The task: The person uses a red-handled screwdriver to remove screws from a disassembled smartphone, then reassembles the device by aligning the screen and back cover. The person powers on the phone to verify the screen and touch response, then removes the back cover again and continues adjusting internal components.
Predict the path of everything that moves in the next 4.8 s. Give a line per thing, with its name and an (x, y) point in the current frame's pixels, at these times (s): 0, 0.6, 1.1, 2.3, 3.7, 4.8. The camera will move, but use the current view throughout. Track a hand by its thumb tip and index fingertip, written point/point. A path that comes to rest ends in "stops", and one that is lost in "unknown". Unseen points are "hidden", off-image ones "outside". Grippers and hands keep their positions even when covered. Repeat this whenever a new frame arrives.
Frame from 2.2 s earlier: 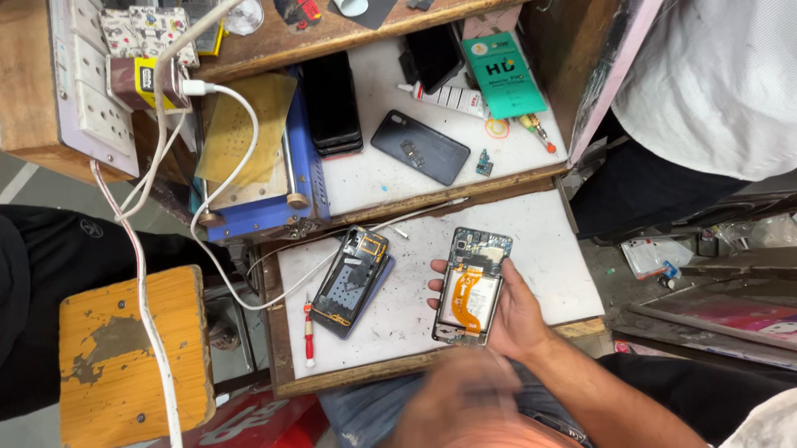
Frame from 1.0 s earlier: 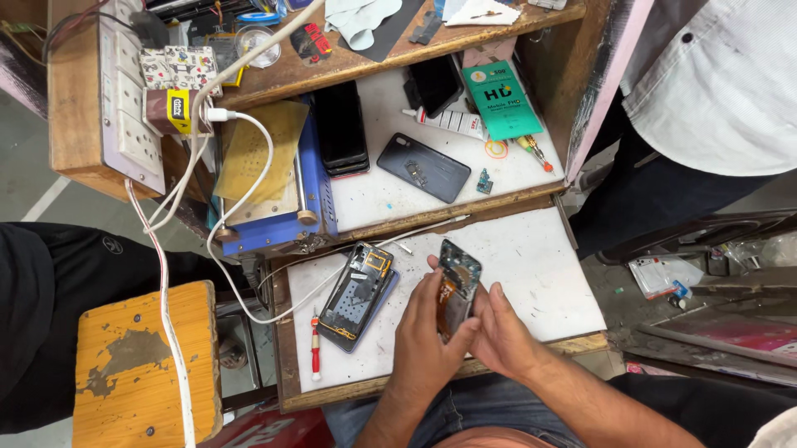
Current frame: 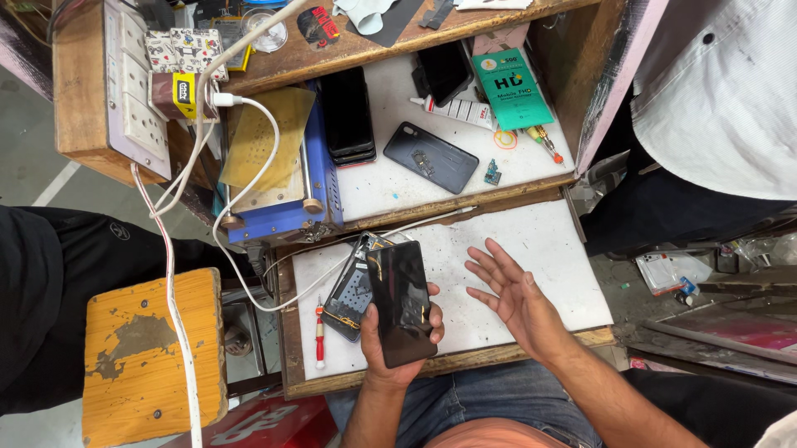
opened smartphone with orange flex cable: (402, 302) (430, 308) (468, 296) (426, 302) (410, 298) (451, 285)
left hand: (368, 305)/(412, 273) (399, 305)/(450, 292) (483, 346)/(456, 292) (407, 318)/(438, 284) (366, 304)/(423, 279) (468, 312)/(432, 268)
right hand: (529, 269)/(488, 243) (469, 297)/(454, 274) (486, 308)/(468, 300) (514, 301)/(475, 259) (444, 368)/(430, 340) (475, 293)/(459, 284)

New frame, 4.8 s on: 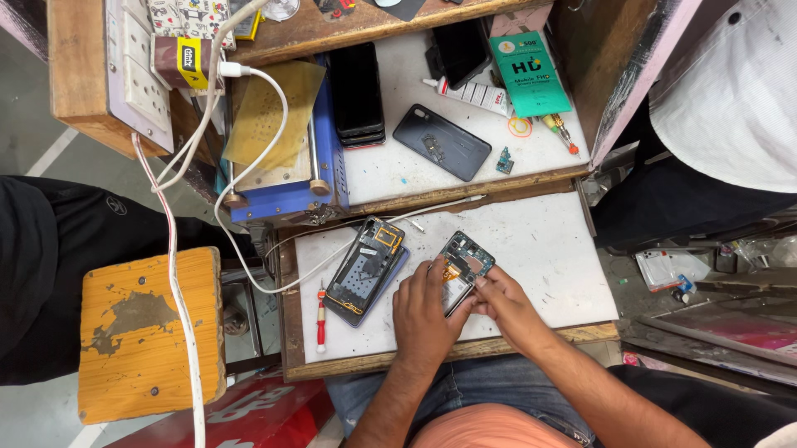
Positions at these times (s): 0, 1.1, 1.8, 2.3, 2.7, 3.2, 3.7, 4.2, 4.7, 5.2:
opened smartphone with orange flex cable: (457, 274) (473, 278) (476, 277) (495, 279) (499, 276) (500, 291) (498, 294) (491, 299) (472, 304) (450, 303)
thin metal tweezers: hidden hidden hidden (422, 244) (423, 307) (441, 293) (447, 293) (447, 292) hidden hidden
left hand: (474, 301)/(440, 255) (567, 135)/(574, 102) (587, 7)/(584, 2) (406, 214)/(412, 222) (419, 293)/(419, 281) (457, 287)/(453, 271) (457, 285)/(457, 277) (454, 285)/(453, 278) (442, 293)/(442, 287) (432, 303)/(430, 291)
right hand: (481, 282)/(464, 273) (496, 264)/(477, 250) (500, 262)/(479, 250) (524, 253)/(493, 252) (525, 251)/(482, 242) (542, 280)/(478, 258) (542, 282)/(474, 279) (530, 290)/(474, 264) (469, 325)/(473, 255) (436, 348)/(462, 260)

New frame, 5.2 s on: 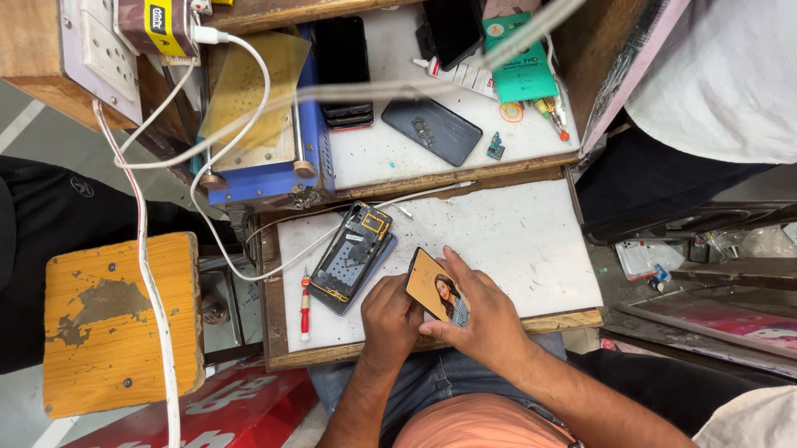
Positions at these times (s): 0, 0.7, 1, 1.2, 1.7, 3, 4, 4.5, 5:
opened smartphone with orange flex cable: (438, 290) (437, 291) (436, 291) (441, 290) (476, 288) (472, 272) (462, 275) (450, 289) (475, 292)
thin metal tweezers: hidden (409, 309) (408, 309) (409, 307) (399, 288) (421, 275) (409, 285) (391, 297) (420, 296)
left hand: (420, 290)/(418, 278) (426, 292)/(417, 280) (426, 292)/(418, 282) (422, 287)/(417, 277) (417, 288)/(417, 274) (433, 270)/(432, 259) (424, 274)/(421, 263) (406, 284)/(404, 276) (432, 285)/(434, 272)
right hand: (423, 335)/(451, 246) (423, 335)/(451, 247) (423, 336)/(450, 249) (432, 327)/(455, 249) (508, 256)/(452, 257) (492, 242)/(443, 252) (473, 263)/(458, 233) (439, 327)/(459, 251) (511, 270)/(459, 243)

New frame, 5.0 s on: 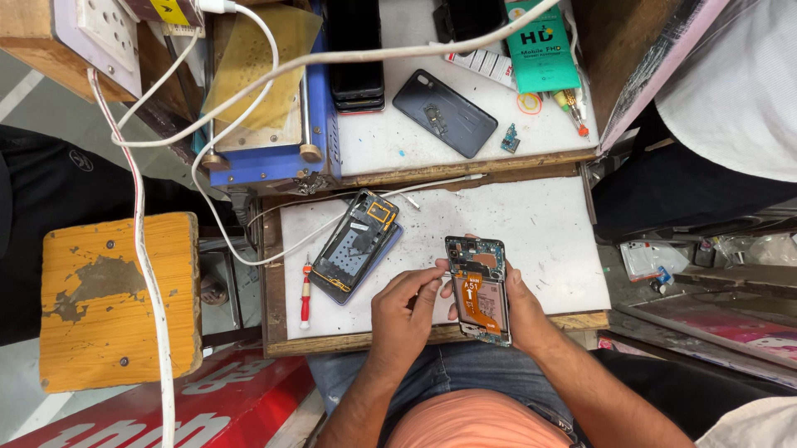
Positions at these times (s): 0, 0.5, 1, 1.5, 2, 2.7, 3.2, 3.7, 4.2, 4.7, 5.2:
opened smartphone with orange flex cable: (479, 290) (479, 291) (450, 296) (449, 301) (445, 309) (452, 307) (491, 300) (490, 307) (488, 308) (485, 308) (452, 315)
thin metal tweezers: (423, 291) (423, 290) hidden hidden hidden hidden (424, 308) (444, 304) (444, 305) (443, 308) hidden
left hand: (436, 281)/(439, 267) (442, 278)/(444, 267) (430, 280)/(433, 273) (429, 283)/(432, 277) (425, 286)/(430, 279) (413, 290)/(420, 281) (434, 303)/(430, 294) (445, 302)/(443, 297) (444, 299)/(442, 292) (444, 298)/(442, 291) (431, 298)/(432, 292)
right hand: (519, 270)/(466, 239) (518, 270)/(463, 240) (454, 334)/(461, 258) (449, 342)/(446, 270) (442, 352)/(443, 276) (454, 350)/(455, 272) (531, 260)/(466, 243) (532, 272)/(465, 251) (530, 273)/(464, 252) (527, 273)/(464, 251) (470, 356)/(471, 271)

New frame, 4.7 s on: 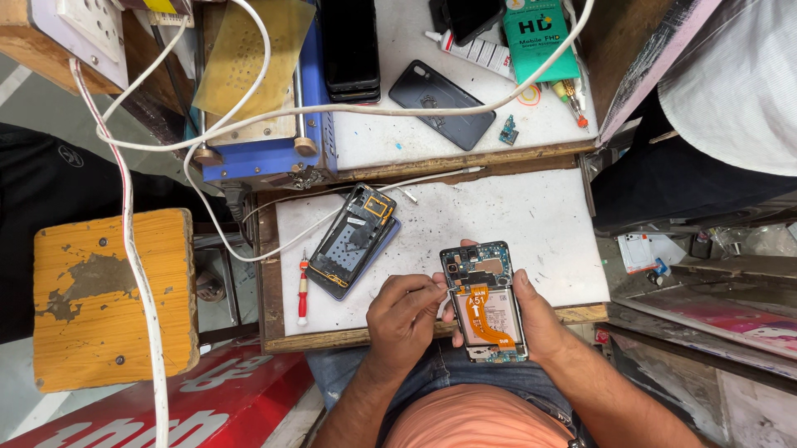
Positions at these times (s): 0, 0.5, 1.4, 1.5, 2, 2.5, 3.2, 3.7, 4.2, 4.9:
opened smartphone with orange flex cable: (484, 302) (451, 310) (449, 265) (448, 267) (449, 272) (438, 263) (438, 266) (434, 261) (438, 261) (443, 266)
left hand: (443, 292)/(441, 285) (429, 292)/(431, 286) (431, 286)/(438, 270) (430, 278)/(439, 268) (425, 273)/(436, 272) (413, 269)/(427, 265) (413, 272)/(427, 269) (408, 267)/(423, 263) (411, 268)/(425, 262) (418, 273)/(431, 266)
right hand: (526, 266)/(463, 245) (470, 350)/(470, 265) (462, 245)/(476, 203) (476, 229)/(460, 209) (464, 214)/(441, 217) (466, 239)/(448, 227) (466, 216)/(447, 240) (458, 265)/(445, 241) (450, 267)/(440, 244) (449, 250)/(440, 255)

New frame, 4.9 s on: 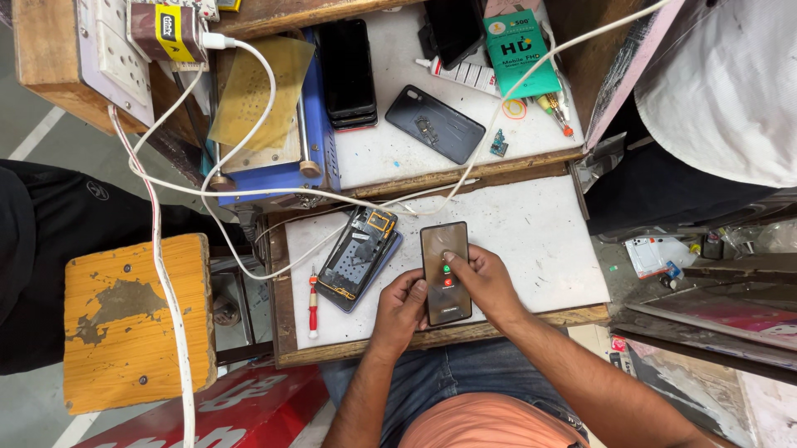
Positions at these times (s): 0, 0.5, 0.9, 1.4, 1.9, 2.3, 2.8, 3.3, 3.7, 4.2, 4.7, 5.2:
opened smartphone with orange flex cable: (446, 274) (433, 266) (434, 266) (438, 268) (447, 258) (448, 256) (429, 253) (420, 246) (442, 249) (442, 262) (446, 250) (447, 251)
red-handled screwdriver: (313, 306) (313, 306) (313, 306) (313, 306) (313, 306) (313, 306) (313, 306) (313, 306) (313, 306) (314, 296) (279, 315) (412, 286)
left hand: (421, 282)/(435, 275) (409, 275)/(423, 268) (411, 276)/(425, 271) (413, 278)/(426, 272) (340, 254)/(330, 236) (390, 262)/(384, 244) (417, 274)/(416, 259) (410, 267)/(402, 248) (446, 278)/(438, 258) (327, 301)/(310, 293) (285, 321)/(269, 313) (424, 288)/(394, 271)
right hand: (450, 259)/(442, 264) (460, 268)/(445, 254) (464, 259)/(448, 252) (449, 261)/(437, 258) (469, 254)/(448, 247) (470, 255)/(449, 247) (479, 253)/(467, 236) (541, 256)/(529, 270) (533, 261)/(522, 262) (441, 328)/(447, 266) (468, 298)/(464, 260) (476, 299)/(459, 285)

